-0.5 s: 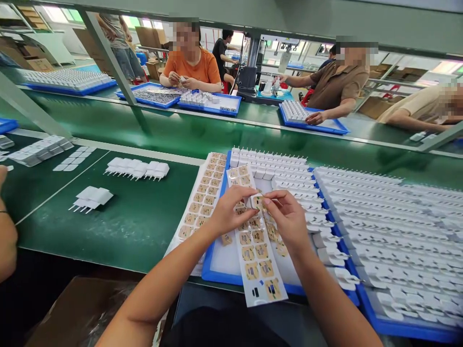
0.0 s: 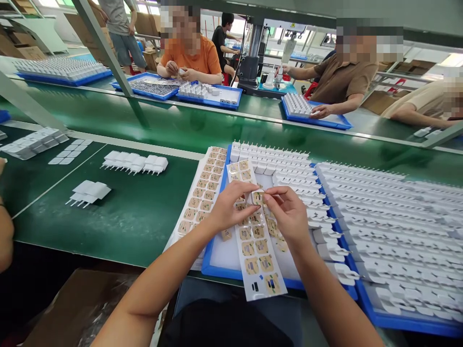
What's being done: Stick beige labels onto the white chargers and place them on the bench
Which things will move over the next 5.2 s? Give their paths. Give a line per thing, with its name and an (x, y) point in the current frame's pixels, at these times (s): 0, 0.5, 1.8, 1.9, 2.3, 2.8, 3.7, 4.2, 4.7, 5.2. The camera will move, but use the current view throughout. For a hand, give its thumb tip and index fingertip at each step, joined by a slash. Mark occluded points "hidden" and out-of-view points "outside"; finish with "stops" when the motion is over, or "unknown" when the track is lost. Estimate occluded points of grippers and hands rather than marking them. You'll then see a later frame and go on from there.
white charger: (256, 197) (256, 197) (256, 199) (256, 199) (257, 197) (261, 200) (257, 199) (259, 201) (250, 191) (170, 162)
left hand: (258, 205)/(262, 189) (259, 206)/(262, 189) (258, 204)/(264, 194) (258, 205)/(264, 195) (258, 205)/(257, 192) (257, 205)/(260, 198) (260, 208)/(255, 196) (259, 209)/(262, 202) (253, 199)/(247, 183) (180, 165)/(176, 151)
right hand: (265, 196)/(267, 194) (265, 196)/(266, 195) (264, 197)/(265, 196) (264, 196)/(265, 196) (260, 197)/(261, 188) (253, 206)/(261, 194) (264, 200)/(261, 194) (267, 199)/(265, 197) (286, 194)/(283, 191) (267, 198)/(266, 197)

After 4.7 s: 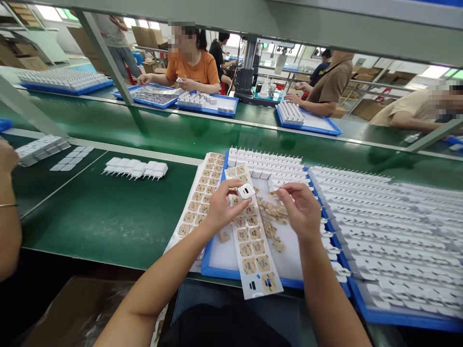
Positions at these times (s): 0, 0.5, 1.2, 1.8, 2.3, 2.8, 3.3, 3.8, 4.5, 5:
white charger: (245, 192) (174, 165) (90, 225) stops
white charger: (338, 271) (338, 271) (338, 271) (338, 271) (338, 271) (332, 273) (317, 277) (235, 286) (231, 281) (230, 278)
beige label: (269, 282) (269, 282) (269, 282) (264, 286) (264, 289) outside (311, 341) outside (243, 295) (246, 310)
long sheet of beige labels: (250, 232) (250, 232) (250, 232) (246, 220) (245, 220) (240, 208) stops
left hand: (249, 200)/(243, 185) (181, 169)/(177, 156) (183, 237)/(185, 225) (249, 286)/(261, 276) (247, 286)/(260, 274) (324, 293)/(347, 281) (332, 303)/(332, 279) (240, 313)/(237, 279) (236, 302)/(231, 275) (224, 288)/(235, 263)
right hand: (278, 194)/(276, 192) (263, 200)/(261, 199) (249, 211)/(243, 211) (276, 285)/(271, 279) (276, 287)/(272, 288) outside outside (256, 342)/(255, 344) (252, 287)/(250, 288) (254, 295)/(254, 292)

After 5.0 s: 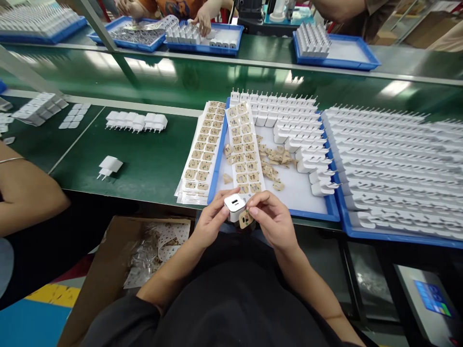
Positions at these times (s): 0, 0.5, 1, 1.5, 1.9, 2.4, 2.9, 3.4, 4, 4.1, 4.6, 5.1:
white charger: (234, 205) (235, 201) (240, 207) (239, 208) (238, 207) (237, 203) (243, 209) (241, 212) (163, 174) (141, 169) (109, 158) (115, 159)
beige label: (245, 219) (245, 233) (243, 210) (240, 210) (238, 210) (236, 205) (241, 216) (240, 215) hidden hidden hidden hidden
long sheet of beige labels: (245, 152) (245, 152) (245, 152) (245, 152) (245, 152) (245, 152) (245, 152) (245, 152) (245, 152) (245, 152) (245, 152) (247, 169)
left hand: (227, 206)/(238, 192) (237, 212)/(235, 193) (239, 219)/(239, 197) (239, 218)/(238, 198) (239, 217)/(238, 199) (237, 214)/(230, 199) (241, 215)/(239, 214) (240, 218)/(234, 209) (172, 174)/(162, 161) (152, 166)/(142, 157) (125, 156)/(113, 151) (233, 202)/(238, 190)
right hand: (252, 207)/(252, 206) (250, 221)/(249, 220) (250, 203)/(251, 202) (249, 203)/(249, 203) (244, 205)/(246, 204) (237, 213)/(241, 195) (244, 207)/(246, 204) (247, 206)/(244, 201) (282, 174)/(279, 172) (281, 176)/(278, 176) (279, 181)/(274, 179) (255, 227)/(251, 218)

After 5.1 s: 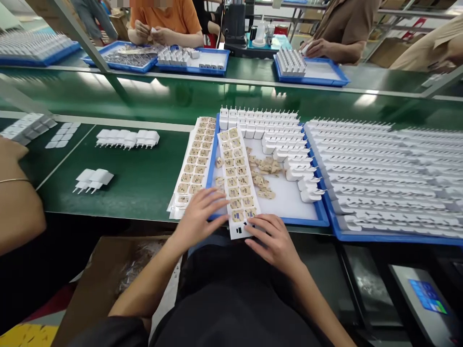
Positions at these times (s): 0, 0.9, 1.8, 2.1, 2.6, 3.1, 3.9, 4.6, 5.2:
white charger: (310, 196) (310, 196) (288, 206) (245, 214) (241, 218) (238, 218) stops
beige label: (250, 213) (270, 220) (291, 236) (245, 248) (245, 238) (245, 222) (239, 221) (236, 216) (239, 224)
long sheet of beige labels: (238, 180) (246, 191) (241, 188) stops
left hand: (226, 214)/(230, 202) (250, 224)/(253, 201) (292, 217)/(294, 198) (249, 226)/(237, 210) (238, 229)/(235, 201) (235, 229)/(236, 209) (236, 229)/(236, 212) (234, 227)/(229, 213) (240, 227)/(239, 226)
right hand: (249, 238)/(244, 229) (283, 218)/(280, 218) (301, 235)/(299, 236) (255, 242)/(253, 241) (254, 228)/(253, 230) (254, 217)/(253, 216) (247, 216)/(246, 214) (239, 222)/(241, 207) (242, 216)/(242, 214)

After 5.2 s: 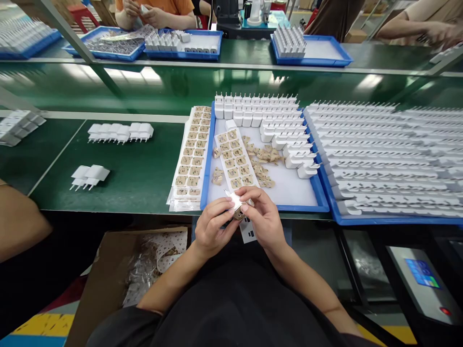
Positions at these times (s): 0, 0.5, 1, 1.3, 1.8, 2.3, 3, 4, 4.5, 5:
white charger: (236, 205) (237, 209) (138, 183) (106, 172) (73, 161) stops
white charger: (307, 171) (307, 171) (307, 171) (307, 171) (307, 171) (307, 171) (320, 159) (236, 205) (237, 206) (241, 204)
beige label: hidden hidden (256, 212) (256, 212) (256, 212) (264, 214) (306, 212) (261, 236) (237, 241) (244, 224)
long sheet of beige labels: (237, 174) (237, 174) (237, 174) (237, 174) (242, 182) (247, 177) (244, 183) stops
left hand: (240, 216)/(238, 215) (237, 219)/(231, 207) (151, 182)/(142, 173) (114, 169)/(108, 165) (201, 191)/(204, 185) (256, 214)/(262, 205) (313, 173)/(323, 171) (240, 218)/(232, 195) stops
right hand: (241, 205)/(241, 203) (245, 207)/(241, 207) (270, 175)/(268, 172) (270, 180)/(268, 178) (262, 207)/(256, 203) (269, 212)/(267, 213) (312, 209)/(309, 210) (270, 223)/(266, 224) (248, 226)/(247, 227) (254, 213)/(253, 214)

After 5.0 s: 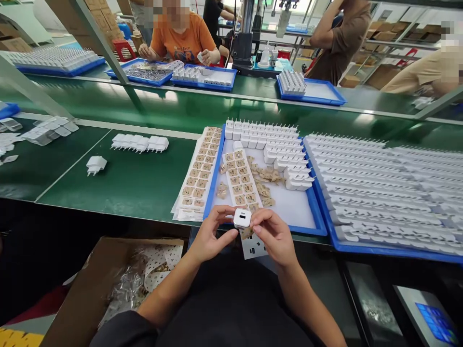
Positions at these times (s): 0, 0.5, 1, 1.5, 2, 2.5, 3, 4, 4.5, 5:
white charger: (242, 218) (241, 217) (240, 216) (241, 216) (240, 218) (240, 215) (241, 216) (223, 208) (109, 166) (100, 159)
beige label: (246, 233) (245, 228) (244, 218) (242, 218) (241, 219) (241, 215) (243, 222) hidden hidden hidden
left hand: (239, 230)/(236, 211) (235, 224)/(237, 206) (238, 227)/(236, 210) (239, 227)/(237, 211) (238, 227)/(237, 212) (237, 225)/(232, 213) (241, 225)/(237, 221) (224, 217)/(216, 203) (124, 162)/(113, 163) (146, 164)/(146, 159)
right hand: (255, 226)/(254, 228) (253, 220)/(253, 222) (250, 212)/(251, 211) (249, 214)/(249, 212) (245, 213)/(247, 214) (239, 225)/(246, 211) (246, 215)/(249, 213) (276, 199)/(274, 194) (282, 196)/(280, 192) (265, 222)/(262, 215)

